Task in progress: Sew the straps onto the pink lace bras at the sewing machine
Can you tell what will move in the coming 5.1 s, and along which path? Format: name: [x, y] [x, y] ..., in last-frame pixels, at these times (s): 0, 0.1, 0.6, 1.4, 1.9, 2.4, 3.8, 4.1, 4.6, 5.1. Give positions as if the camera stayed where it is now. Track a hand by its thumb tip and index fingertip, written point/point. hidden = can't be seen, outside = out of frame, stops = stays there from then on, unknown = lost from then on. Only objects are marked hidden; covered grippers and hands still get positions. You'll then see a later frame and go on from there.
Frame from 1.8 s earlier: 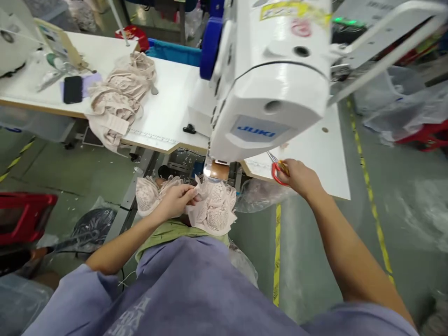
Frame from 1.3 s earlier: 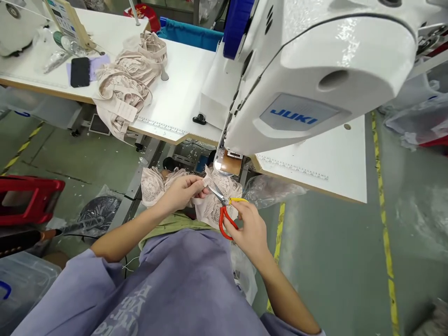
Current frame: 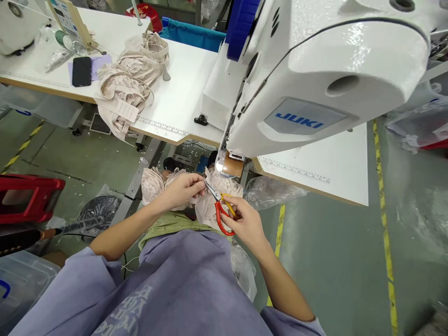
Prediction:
red and yellow scissors: [221, 206] [223, 207] [283, 187] [311, 163] stops
pink lace bra: [216, 199] [216, 199] [217, 201] [230, 198] [244, 190] [244, 183] [241, 181] [243, 181] [246, 183] [235, 190]
left hand: [208, 183]/[205, 193] [209, 183]/[205, 193] [199, 179]/[202, 177] [237, 197]/[220, 202] [233, 181]/[233, 175] [228, 168]/[229, 163] [224, 167]/[224, 164] [228, 169]/[226, 167] [227, 169]/[227, 167] [219, 174]/[222, 172]
right hand: [224, 212]/[222, 199] [224, 213]/[222, 200] [279, 189]/[285, 184] [241, 201]/[225, 190] [250, 158]/[253, 160] [243, 149]/[245, 153] [244, 146]/[245, 149] [245, 145]/[246, 148] [250, 144]/[246, 147] [247, 166]/[242, 170]

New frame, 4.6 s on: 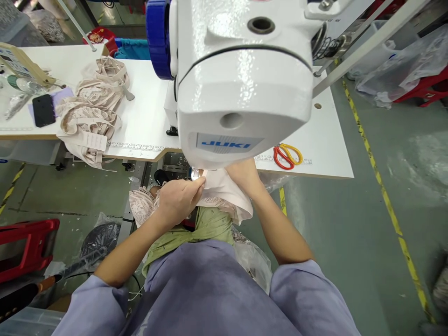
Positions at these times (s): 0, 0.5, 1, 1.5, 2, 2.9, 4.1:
pink lace bra: [224, 193] [215, 203] [216, 218] [219, 242] [220, 222] [211, 234] [201, 229]
pink bra strap: hidden hidden hidden hidden hidden [272, 178] [219, 210]
left hand: [201, 184]/[203, 181] [194, 192]/[199, 188] [201, 215]/[200, 218] [209, 289]/[189, 283] unknown
right hand: [219, 154]/[217, 156] [221, 176]/[219, 179] [210, 240]/[203, 246] [228, 226]/[220, 219] [226, 237]/[230, 237] [271, 161]/[265, 161] [215, 219]/[209, 219]

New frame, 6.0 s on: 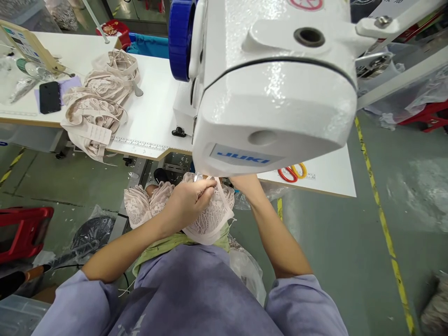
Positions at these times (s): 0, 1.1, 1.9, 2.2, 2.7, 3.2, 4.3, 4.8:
pink lace bra: [209, 212] [214, 207] [217, 200] [220, 201] [220, 199] [220, 198] [221, 197] [216, 198]
left hand: [211, 188]/[218, 183] [208, 188]/[213, 189] [205, 197]/[206, 200] [202, 197]/[206, 188] [222, 205]/[221, 183] [215, 200]/[219, 180] [214, 199]/[219, 180] [203, 193]/[198, 173]
right hand: [221, 160]/[216, 155] [217, 159]/[220, 166] [218, 157]/[222, 163] [220, 156]/[219, 161] [220, 161]/[219, 165] [219, 158]/[217, 155] unknown

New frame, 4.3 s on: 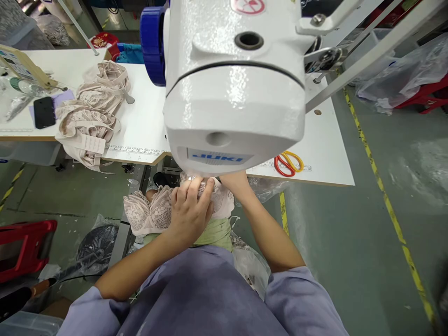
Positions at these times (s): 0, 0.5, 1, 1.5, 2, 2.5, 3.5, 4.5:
red and yellow scissors: [287, 163] [287, 163] [287, 163] [287, 163] [287, 163] [287, 163] [234, 251] [215, 250]
pink lace bra: [216, 198] [211, 199] [204, 201] [203, 201] [206, 215] [203, 219] [194, 226] [191, 236]
left hand: [209, 200]/[212, 181] [198, 194]/[190, 175] [186, 183]/[189, 184] [182, 183]/[185, 186] [188, 196]/[191, 197] [195, 216]/[193, 222] [184, 220]/[184, 226] [190, 237]/[189, 241]

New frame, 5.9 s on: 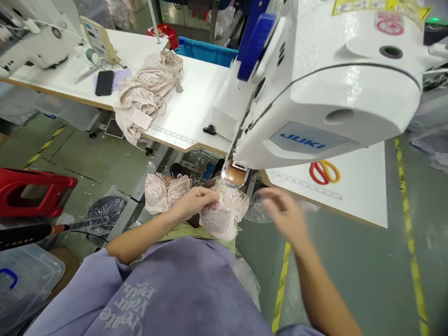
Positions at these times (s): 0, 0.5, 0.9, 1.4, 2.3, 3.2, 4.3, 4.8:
pink lace bra: [223, 211] [230, 217] [224, 207] [229, 209] [235, 210] [217, 204] [224, 201] [229, 200]
left hand: [223, 194]/[217, 209] [224, 195]/[222, 205] [155, 129]/[161, 140] unknown
right hand: [264, 198]/[264, 189] [229, 223]/[231, 233] [248, 232]/[244, 240] [255, 220]/[256, 220] [230, 216]/[228, 219] [235, 201]/[232, 205] [239, 216]/[238, 218] [234, 212]/[228, 208]

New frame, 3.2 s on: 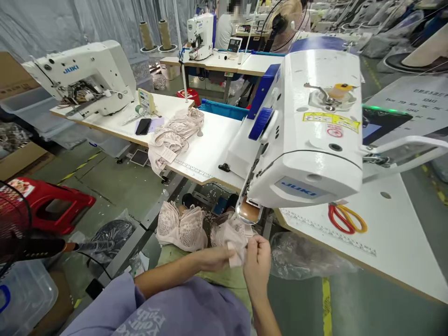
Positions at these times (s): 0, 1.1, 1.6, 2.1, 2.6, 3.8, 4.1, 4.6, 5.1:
pink lace bra: [232, 237] [241, 234] [245, 234] [247, 235] [248, 238] [253, 236] [253, 237] [252, 235] [255, 241]
left hand: [242, 247]/[248, 253] [237, 246]/[231, 256] [247, 239]/[245, 242] [248, 247]/[243, 251] [251, 255]/[245, 257] [253, 251]/[244, 255] [256, 248]/[244, 252] [259, 241]/[250, 246] [210, 213]/[230, 204]
right hand: [251, 236]/[248, 240] [255, 252]/[255, 255] [251, 247]/[245, 242] [250, 249]/[249, 251] [249, 257]/[252, 263] [256, 255]/[254, 248] [253, 250]/[251, 252] [255, 244]/[251, 246] [267, 233]/[260, 231]

